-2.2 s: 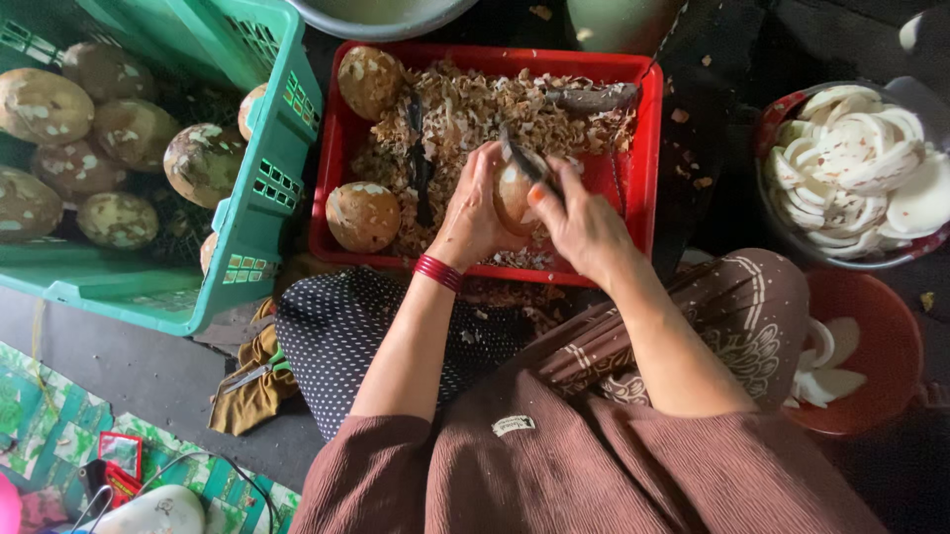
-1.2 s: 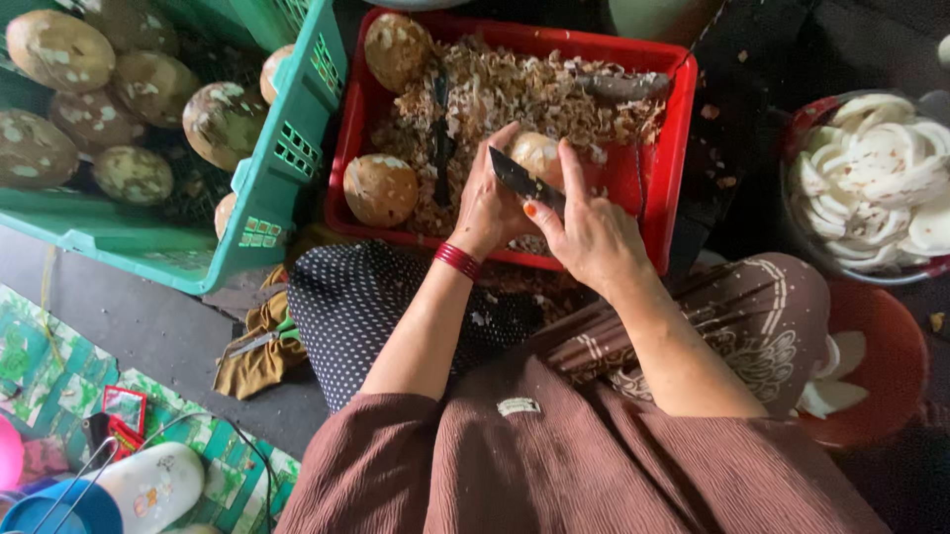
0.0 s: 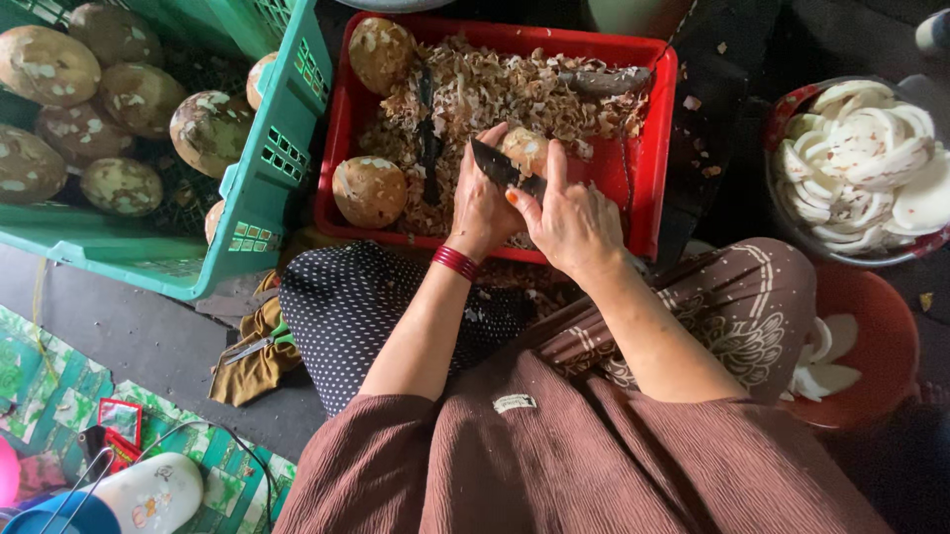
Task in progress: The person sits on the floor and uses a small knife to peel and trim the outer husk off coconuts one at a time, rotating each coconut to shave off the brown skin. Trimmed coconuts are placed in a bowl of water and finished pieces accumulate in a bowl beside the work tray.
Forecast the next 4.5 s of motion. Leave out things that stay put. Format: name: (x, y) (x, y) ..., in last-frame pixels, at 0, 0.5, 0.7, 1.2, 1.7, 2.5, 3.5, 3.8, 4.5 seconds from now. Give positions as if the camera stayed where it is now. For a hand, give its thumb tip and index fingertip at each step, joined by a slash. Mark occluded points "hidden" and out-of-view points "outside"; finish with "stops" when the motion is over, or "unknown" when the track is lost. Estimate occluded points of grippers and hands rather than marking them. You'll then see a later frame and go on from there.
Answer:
dark-bladed knife with grey handle: (520, 178) (530, 171) (544, 147) (549, 148) (546, 168) (526, 184) (532, 182) (542, 151) (560, 130)
left hand: (544, 193)/(505, 122) (551, 210)/(501, 128) (553, 208)/(505, 125) (543, 217)/(504, 129) (545, 212)/(509, 131) (542, 206)/(500, 124) (547, 207)/(512, 119) (549, 216)/(514, 126) (551, 215)/(516, 129)
right hand: (514, 187)/(561, 135) (531, 182)/(562, 139) (539, 157)/(553, 148) (545, 154)/(552, 145) (542, 175)/(562, 146) (524, 200)/(558, 140) (534, 195)/(561, 145) (543, 167)/(556, 149) (550, 128)/(585, 121)

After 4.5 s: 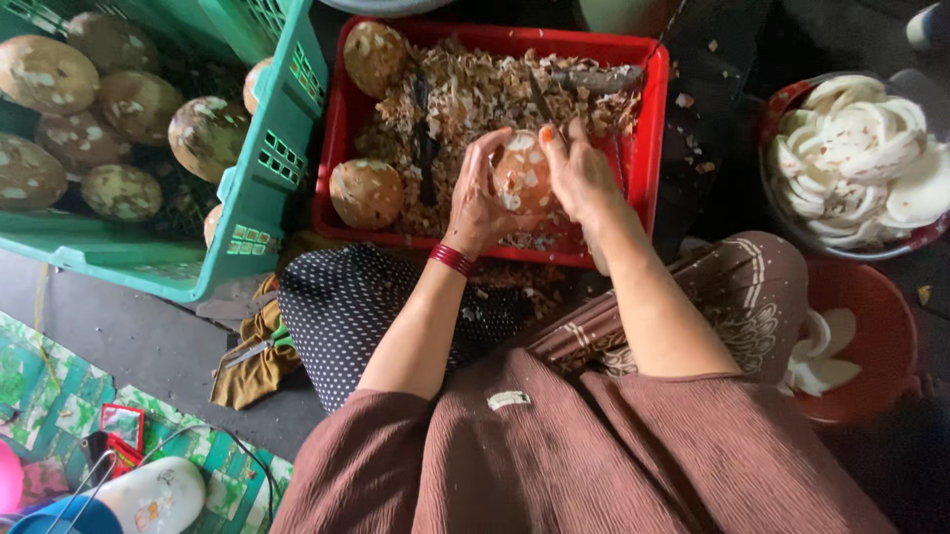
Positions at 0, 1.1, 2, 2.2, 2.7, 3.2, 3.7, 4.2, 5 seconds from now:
partly peeled brown coconut: (525, 174) (519, 159) (512, 157) (518, 160) stops
dark-bladed knife with grey handle: (552, 128) (526, 183) (527, 152) (567, 189) (567, 151) (519, 180) (539, 128) (525, 177) (535, 168)
left hand: (545, 212)/(508, 127) (534, 203)/(503, 123) (546, 181)/(493, 114) (549, 190)/(494, 120) (541, 210)/(490, 124) (541, 200)/(508, 103) (555, 200)/(506, 117) (539, 180)/(501, 118) (549, 195)/(495, 121)
right hand: (542, 126)/(577, 119) (520, 199)/(558, 138) (524, 163)/(546, 113) (552, 135)/(538, 146) (556, 137)/(555, 116) (512, 198)/(561, 128) (545, 138)/(561, 141) (520, 186)/(560, 132) (534, 185)/(567, 137)

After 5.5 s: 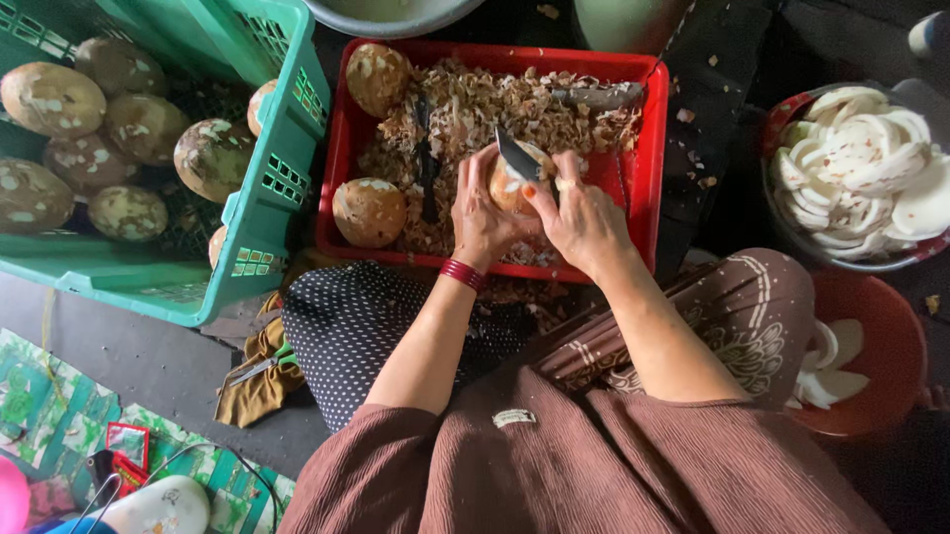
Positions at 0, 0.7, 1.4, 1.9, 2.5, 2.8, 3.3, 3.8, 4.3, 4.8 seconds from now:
partly peeled brown coconut: (522, 179) (521, 179) (525, 186) (524, 181) (524, 186) (524, 191) (535, 199) (523, 190) stops
dark-bladed knife with grey handle: (533, 169) (520, 172) (532, 207) (532, 190) (534, 191) (532, 178) (552, 146) (529, 193) (591, 233) (547, 166)
left hand: (545, 204)/(500, 140) (542, 205)/(500, 150) (541, 225)/(517, 142) (546, 221)/(513, 145) (548, 229)/(504, 153) (552, 232)/(501, 153) (554, 245)/(516, 159) (551, 229)/(514, 147) (536, 250)/(521, 151) (541, 239)/(510, 152)
right hand: (536, 179)/(560, 160) (520, 176)/(555, 160) (527, 218)/(563, 161) (532, 199)/(559, 165) (536, 205)/(561, 182) (540, 191)/(556, 174) (544, 144)/(561, 145) (534, 205)/(558, 182) (566, 174)/(553, 190) (535, 181)/(556, 164)

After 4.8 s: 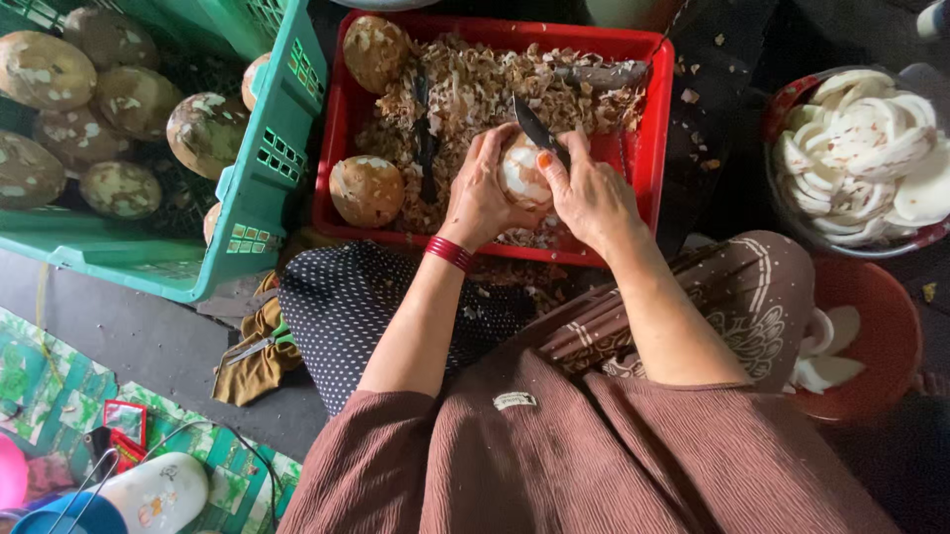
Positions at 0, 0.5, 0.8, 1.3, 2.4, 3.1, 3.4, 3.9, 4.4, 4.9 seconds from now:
dark-bladed knife with grey handle: (548, 144) (531, 168) (525, 155) (554, 152) (529, 183) (534, 167) (520, 181) (533, 176) (592, 204) (586, 185)
right hand: (535, 159)/(558, 142) (530, 172)/(558, 132) (524, 171)/(552, 146) (557, 157)/(570, 145) (526, 194)/(559, 140) (535, 181)/(556, 145) (521, 201)/(556, 138) (534, 177)/(562, 142) (560, 142)/(561, 151) (579, 146)/(548, 148)

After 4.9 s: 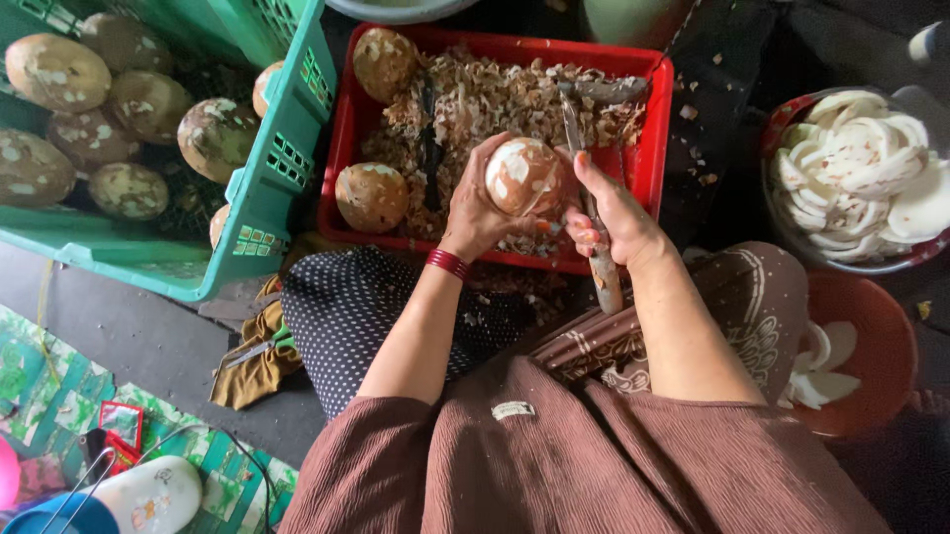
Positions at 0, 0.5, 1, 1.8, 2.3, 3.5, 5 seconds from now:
partly peeled brown coconut: (524, 177) (530, 179) (522, 180) (530, 178) (524, 191) (528, 194) (518, 199)
dark-bladed knife with grey handle: (588, 193) (594, 214) (600, 219) (545, 111) (522, 107) stops
left hand: (554, 225)/(508, 130) (552, 235)/(505, 133) (534, 238)/(494, 138) (552, 230)/(499, 140) (538, 243)/(503, 154) (474, 252)/(469, 223) (425, 147)/(428, 147)
right hand: (581, 155)/(551, 157) (572, 164)/(565, 180) (570, 162)/(561, 179) (600, 129)/(608, 70) (577, 108)/(572, 97) (566, 161)/(539, 160) (530, 163)/(558, 133)

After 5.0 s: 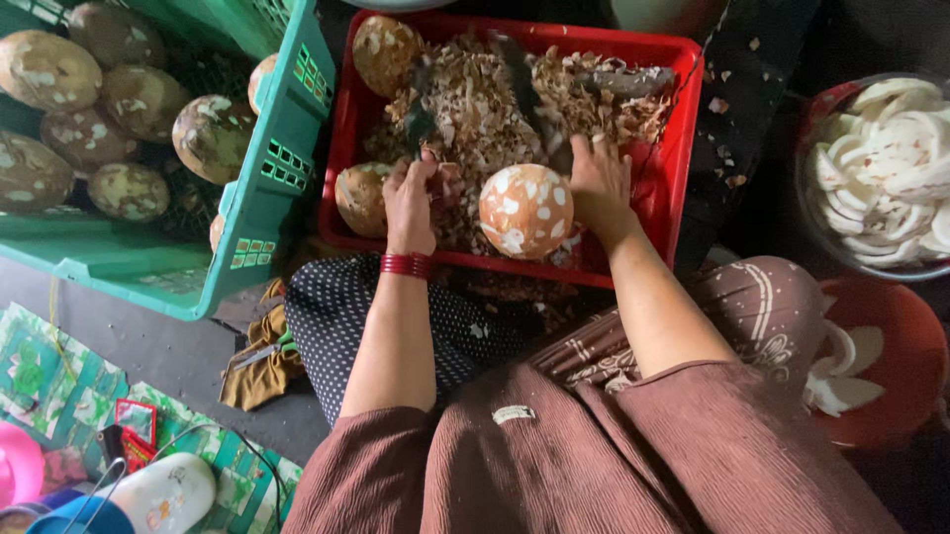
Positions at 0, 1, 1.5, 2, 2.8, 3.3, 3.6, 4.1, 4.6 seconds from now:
dark-bladed knife with grey handle: (534, 107) (534, 107) (534, 107) (594, 95) (601, 169) (537, 220) (555, 182) (540, 214) (565, 183)
left hand: (429, 154)/(432, 152) (467, 179)/(435, 151) (543, 254)/(503, 161) (535, 202)/(519, 161) (556, 250)/(501, 163) (550, 240)/(514, 157) (553, 246)/(518, 160) (555, 240)/(516, 160) (548, 235)/(513, 159)
right hand: (541, 167)/(572, 135) (583, 184)/(564, 174) (580, 200)/(555, 168) (606, 138)/(602, 125) (596, 201)/(615, 148) (538, 243)/(570, 172) (552, 207)/(571, 171) (547, 235)/(575, 176) (564, 202)/(583, 165)

